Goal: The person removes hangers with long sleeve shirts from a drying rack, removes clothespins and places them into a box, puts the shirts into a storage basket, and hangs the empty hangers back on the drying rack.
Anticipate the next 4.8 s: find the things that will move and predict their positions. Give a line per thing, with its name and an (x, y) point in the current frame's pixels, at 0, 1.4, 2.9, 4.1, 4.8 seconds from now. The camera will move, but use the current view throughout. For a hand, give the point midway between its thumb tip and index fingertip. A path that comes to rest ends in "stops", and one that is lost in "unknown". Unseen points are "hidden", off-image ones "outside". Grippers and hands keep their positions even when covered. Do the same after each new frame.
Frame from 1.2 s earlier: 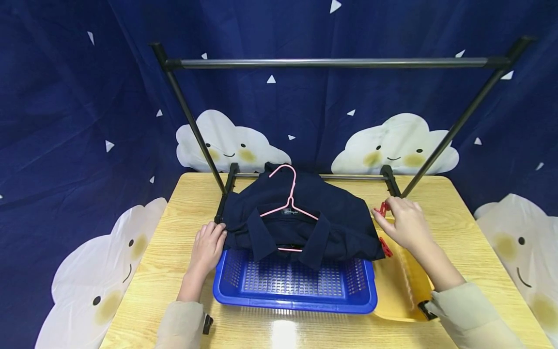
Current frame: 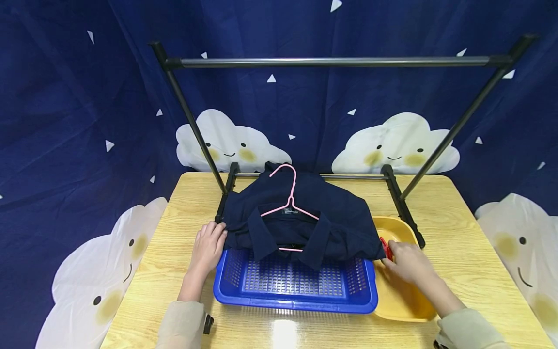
left hand: (228, 228) (228, 228) (228, 228) (241, 221) (258, 222)
right hand: (389, 255) (381, 261) (341, 226) stops

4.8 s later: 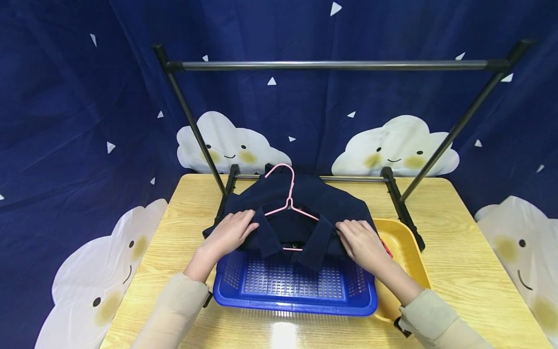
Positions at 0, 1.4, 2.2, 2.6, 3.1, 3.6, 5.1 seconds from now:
navy long sleeve shirt: (296, 219) (296, 217) (295, 216) (294, 215) (293, 213) (291, 211) (291, 205)
pink wire hanger: (289, 213) (289, 212) (291, 211) (288, 209) (286, 205) (281, 202) (266, 198)
left hand: (258, 224) (276, 213) (278, 211) (275, 209) (273, 205) (269, 202) (258, 196)
right hand: (339, 229) (339, 228) (339, 228) (332, 220) (333, 214) (353, 216) (369, 203)

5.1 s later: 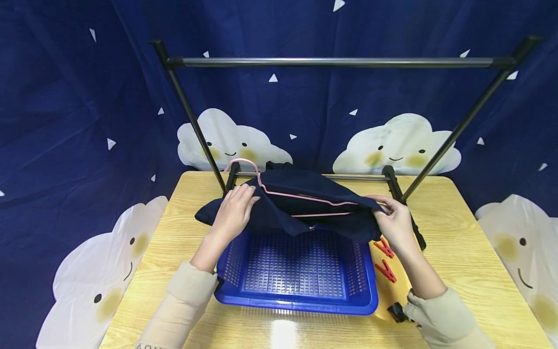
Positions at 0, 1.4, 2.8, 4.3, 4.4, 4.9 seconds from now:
pink wire hanger: (267, 197) (267, 194) (274, 198) (279, 200) stops
left hand: (259, 194) (262, 193) (269, 200) (273, 203) stops

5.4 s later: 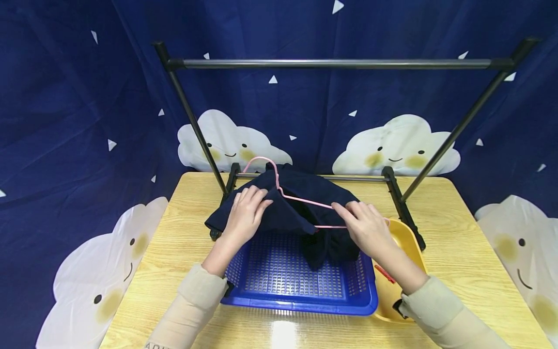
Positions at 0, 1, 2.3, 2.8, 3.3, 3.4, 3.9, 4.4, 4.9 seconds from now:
pink wire hanger: (281, 200) (310, 189) (353, 174) (365, 168) (372, 163) stops
left hand: (273, 198) (251, 190) (237, 185) (236, 186) (264, 193) (275, 197) (313, 218) (326, 240) (320, 252)
right hand: (342, 208) (374, 199) (420, 190) (430, 190) (434, 188) (434, 188) (435, 187) (433, 189) (430, 189)

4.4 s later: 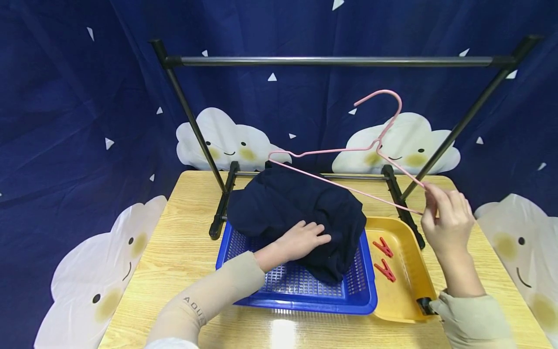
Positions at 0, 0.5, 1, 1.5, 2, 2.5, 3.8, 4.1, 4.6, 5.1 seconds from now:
pink wire hanger: (375, 163) (372, 164) (370, 164) (371, 165) (374, 163) (374, 162) (377, 125) (371, 117) (360, 118) (353, 124)
left hand: (326, 239) (319, 251) (317, 254) (307, 242) (271, 188) (217, 157) (210, 150) stops
right hand: (434, 189) (430, 189) (429, 189) (430, 189) (432, 188) (432, 187) (439, 151) (428, 140) (412, 141) (402, 148)

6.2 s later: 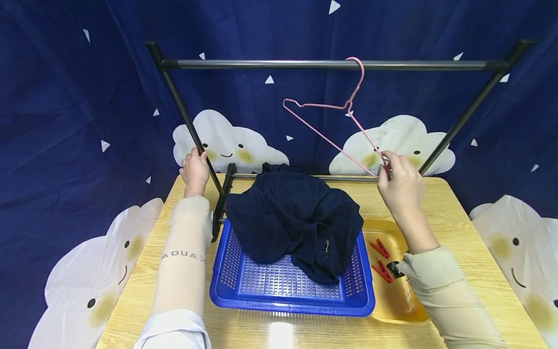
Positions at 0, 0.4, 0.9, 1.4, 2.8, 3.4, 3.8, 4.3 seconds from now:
left hand: (206, 152) (206, 152) (206, 152) (206, 152) (276, 185) (278, 189) stops
right hand: (386, 159) (385, 160) (385, 160) (382, 162) (329, 194) (325, 197) (325, 199) (325, 203)

